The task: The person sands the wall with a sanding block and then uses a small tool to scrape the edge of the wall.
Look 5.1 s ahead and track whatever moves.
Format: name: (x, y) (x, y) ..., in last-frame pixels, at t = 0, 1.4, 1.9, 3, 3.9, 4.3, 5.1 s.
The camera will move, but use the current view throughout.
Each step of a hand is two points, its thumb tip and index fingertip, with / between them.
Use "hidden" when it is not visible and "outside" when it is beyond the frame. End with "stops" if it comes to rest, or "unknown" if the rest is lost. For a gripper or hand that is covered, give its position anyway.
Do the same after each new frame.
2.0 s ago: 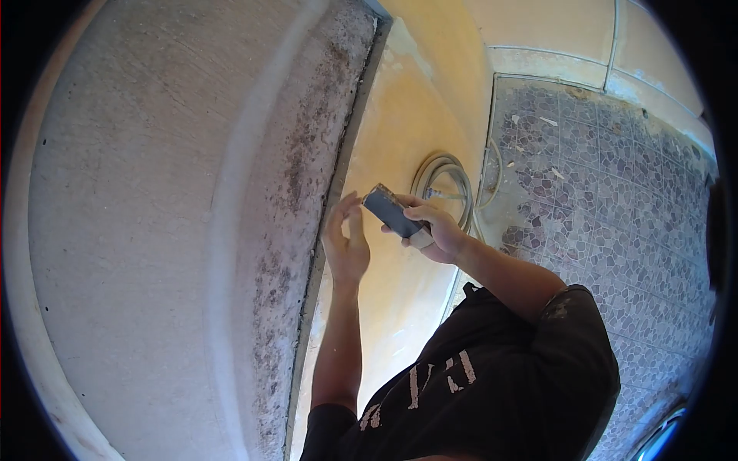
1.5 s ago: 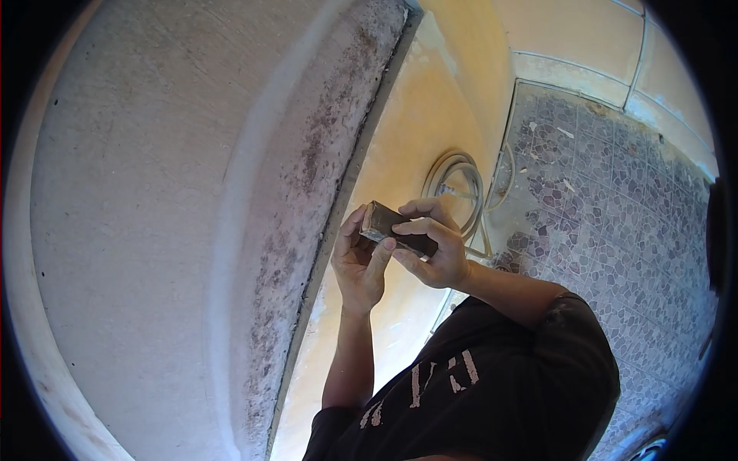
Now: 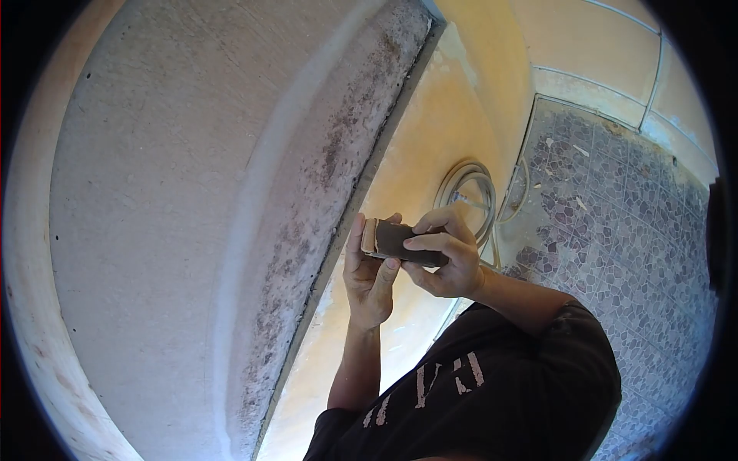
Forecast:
dark sanding block: (402, 243) (403, 158) (387, 196) (389, 194) (398, 187) (389, 195) (398, 183)
left hand: (397, 260)/(357, 211) (351, 267)/(355, 247) (352, 269)/(354, 245) (359, 260)/(362, 237) (367, 257)/(372, 229) stops
right hand: (403, 262)/(411, 245) (401, 166)/(405, 155) (381, 203)/(387, 191) (385, 195)/(386, 183) (395, 197)/(398, 186) (389, 194)/(390, 181) (395, 185)/(398, 175)

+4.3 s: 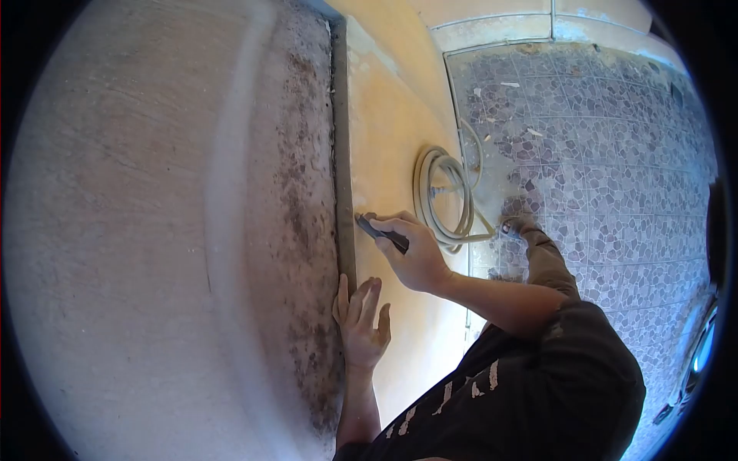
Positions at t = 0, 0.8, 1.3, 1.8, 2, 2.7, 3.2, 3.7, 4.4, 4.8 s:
dark sanding block: (381, 233) (382, 215) (381, 220) (380, 195) (377, 187) (372, 105) (375, 92) (373, 77) (374, 78) (374, 83)
left hand: (385, 306)/(377, 280) (384, 304)/(379, 280) (384, 305)/(379, 279) (387, 305)/(382, 278) (382, 301)/(378, 274) (377, 294)/(363, 268) (375, 294)/(359, 266) (371, 291)/(359, 266) stops
right hand: (379, 232)/(374, 217) (381, 219)/(377, 206) (379, 223)/(373, 214) (383, 202)/(377, 188) (373, 185)/(368, 173) (371, 109)/(369, 103) (376, 98)/(373, 95) (372, 81)/(368, 75) stops

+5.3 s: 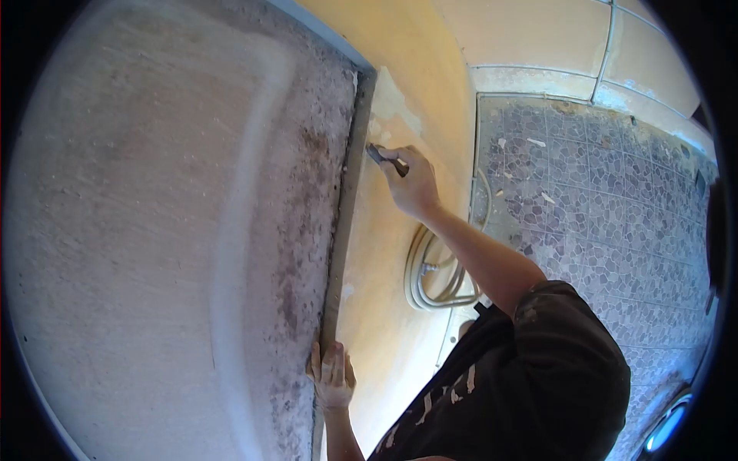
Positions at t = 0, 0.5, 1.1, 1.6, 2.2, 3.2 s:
dark sanding block: (386, 159) (388, 167) (390, 131) (388, 147) (390, 142) (466, 289)
left hand: (348, 360)/(341, 345) (346, 359)/(338, 344) (349, 359)/(342, 344) (346, 355)/(340, 341) (345, 355)/(338, 342) (454, 327)/(415, 326)
right hand: (384, 166)/(383, 156) (390, 175)/(386, 166) (387, 144)/(389, 137) (385, 145)/(384, 136) (388, 148)/(391, 142) (469, 282)/(463, 280)

